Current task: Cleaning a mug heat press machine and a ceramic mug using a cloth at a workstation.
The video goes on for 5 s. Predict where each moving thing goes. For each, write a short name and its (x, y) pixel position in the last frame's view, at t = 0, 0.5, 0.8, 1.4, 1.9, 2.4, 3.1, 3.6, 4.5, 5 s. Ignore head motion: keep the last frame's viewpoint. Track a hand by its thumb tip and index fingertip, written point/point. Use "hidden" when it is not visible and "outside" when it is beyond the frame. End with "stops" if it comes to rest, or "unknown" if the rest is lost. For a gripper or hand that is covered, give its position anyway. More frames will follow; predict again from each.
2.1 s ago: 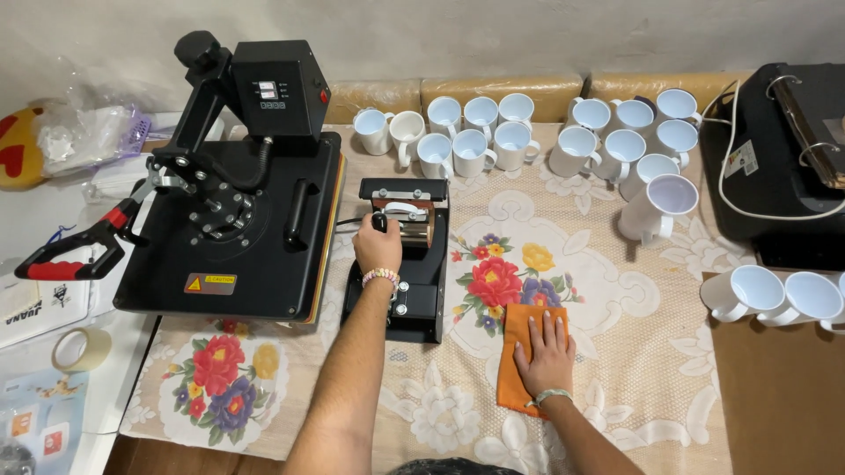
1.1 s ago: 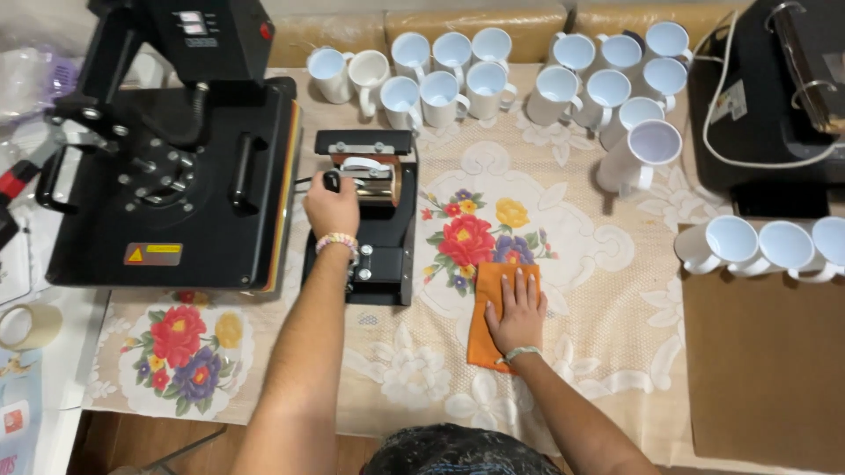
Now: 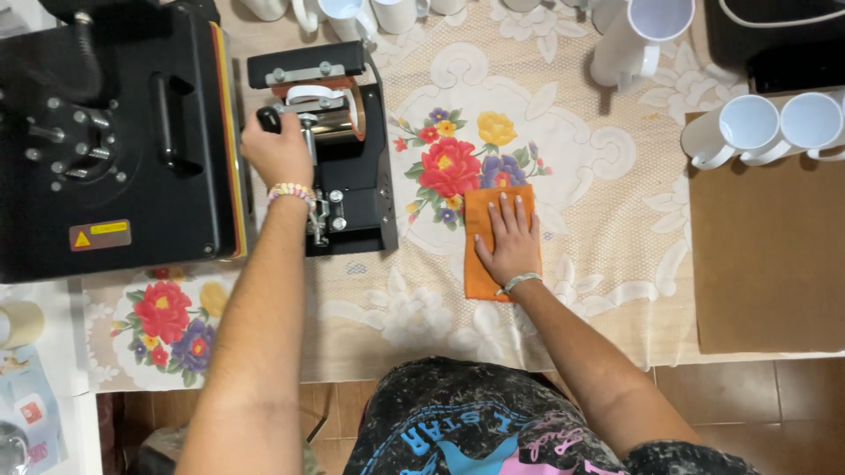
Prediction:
orange cloth: (498, 241) (498, 241) (498, 241) (498, 241) (501, 244) (457, 208) (453, 223) (452, 219) (370, 212) (370, 209)
right hand: (475, 235)/(489, 203) (474, 236)/(482, 205) (476, 235)/(482, 207) (451, 246)/(468, 207) (482, 203)/(477, 181) (486, 176)/(485, 165) (478, 275)/(469, 235) (470, 269)/(465, 255) (370, 197)/(367, 209) (357, 191)/(385, 174)

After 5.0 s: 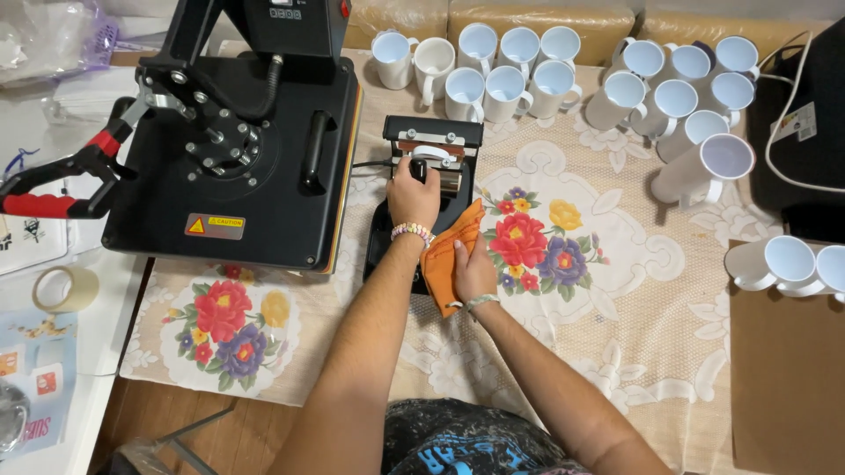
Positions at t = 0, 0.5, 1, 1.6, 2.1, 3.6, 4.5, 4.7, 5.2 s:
orange cloth: (449, 257) (453, 249) (487, 243) (539, 214) (507, 316) (442, 267) stops
left hand: (426, 171)/(419, 171) (429, 174)/(422, 174) (449, 186)/(406, 160) (505, 288)/(511, 267) (589, 350)/(579, 339) (432, 158)/(426, 160) stops
right hand: (454, 239)/(475, 231) (425, 295)/(444, 266) (517, 237)/(511, 223) (584, 210)/(572, 190) (594, 254)/(586, 227) (447, 237)/(470, 217) (447, 234)/(454, 216) stops

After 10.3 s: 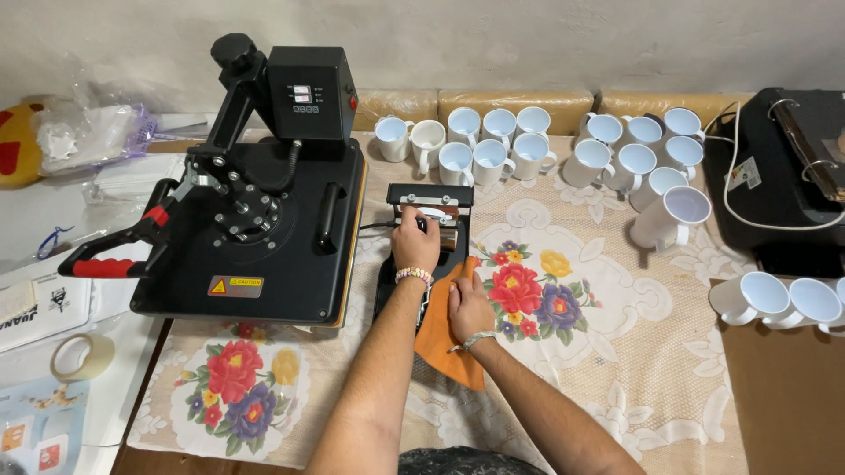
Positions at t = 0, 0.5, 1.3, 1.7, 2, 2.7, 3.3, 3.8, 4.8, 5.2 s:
orange cloth: (446, 325) (446, 324) (448, 323) (454, 319) (531, 267) (552, 308) (582, 327) (485, 208) (493, 256) (549, 278)
white ceramic mug: (432, 216) (432, 216) (432, 216) (432, 216) (432, 216) (432, 216) (432, 216) (432, 216) (471, 237) (526, 250)
mug press lever with black grip: (420, 227) (421, 226) (422, 229) (420, 229) (421, 230) (417, 231) (415, 229) (408, 352) (417, 375) (417, 374)
left hand: (429, 220)/(425, 222) (428, 220)/(424, 222) (430, 221)/(425, 223) (427, 221)/(424, 225) (429, 222)/(425, 225) (424, 222)/(420, 225) (437, 218)/(430, 226) (425, 342)/(424, 355) (427, 410)/(424, 411) (435, 409)/(432, 416)
right hand: (451, 287)/(451, 282) (451, 285)/(451, 280) (449, 293)/(474, 268) (463, 289)/(477, 295) (526, 264)/(520, 261) (574, 288)/(560, 284) (590, 265)/(556, 307) (444, 160)/(474, 238) (496, 236)/(500, 237) (563, 268)/(563, 252)

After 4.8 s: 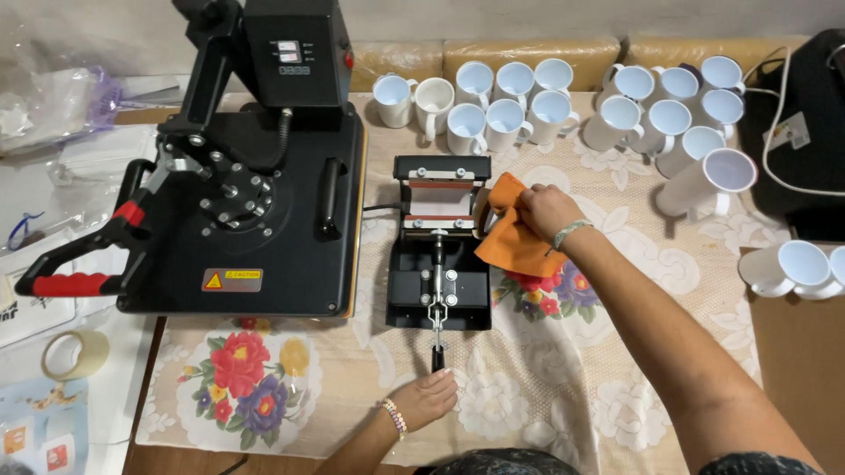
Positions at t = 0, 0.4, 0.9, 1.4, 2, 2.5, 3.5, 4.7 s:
orange cloth: (516, 231) (601, 257) (644, 320) (678, 355) (759, 411) (782, 358) (795, 377) (754, 339)
white ceramic mug: (491, 211) (558, 226) (590, 277) (614, 291) (812, 373) (816, 331) (801, 322) (801, 322)
brown teflon sheet: hidden (514, 240) (607, 254) (607, 254) (607, 254) (607, 254) (607, 254) (698, 277)
cream padding sheet: hidden (525, 210) (525, 210) (525, 210) (525, 210) (525, 210) (525, 210) (557, 273)
left hand: (451, 396)/(448, 397) (460, 396)/(457, 403) (547, 366)/(532, 331) (572, 395)/(567, 394) (690, 419)/(699, 425) (744, 381)/(724, 381) (729, 415)/(728, 406) (541, 300)/(536, 299)
right hand: (519, 209)/(523, 209) (601, 246)/(600, 227) (634, 304)/(632, 295) (654, 323)/(641, 318) (775, 401)/(778, 406) (778, 343)/(783, 362) (786, 381)/(806, 387) (783, 295)/(791, 287)

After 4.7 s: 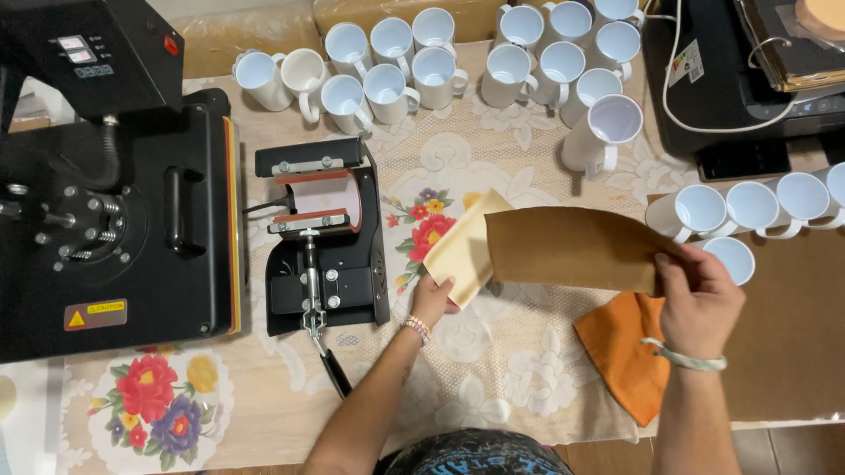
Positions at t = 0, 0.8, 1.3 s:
brown teflon sheet: (578, 248) (472, 287) (464, 291)
cream padding sheet: (463, 251) (474, 320) (466, 319)
left hand: (453, 279)/(453, 277) (433, 301)/(427, 307) (436, 304)/(426, 314)
right hand: (664, 256)/(671, 246) (498, 218)/(507, 197) (406, 111)/(408, 89)

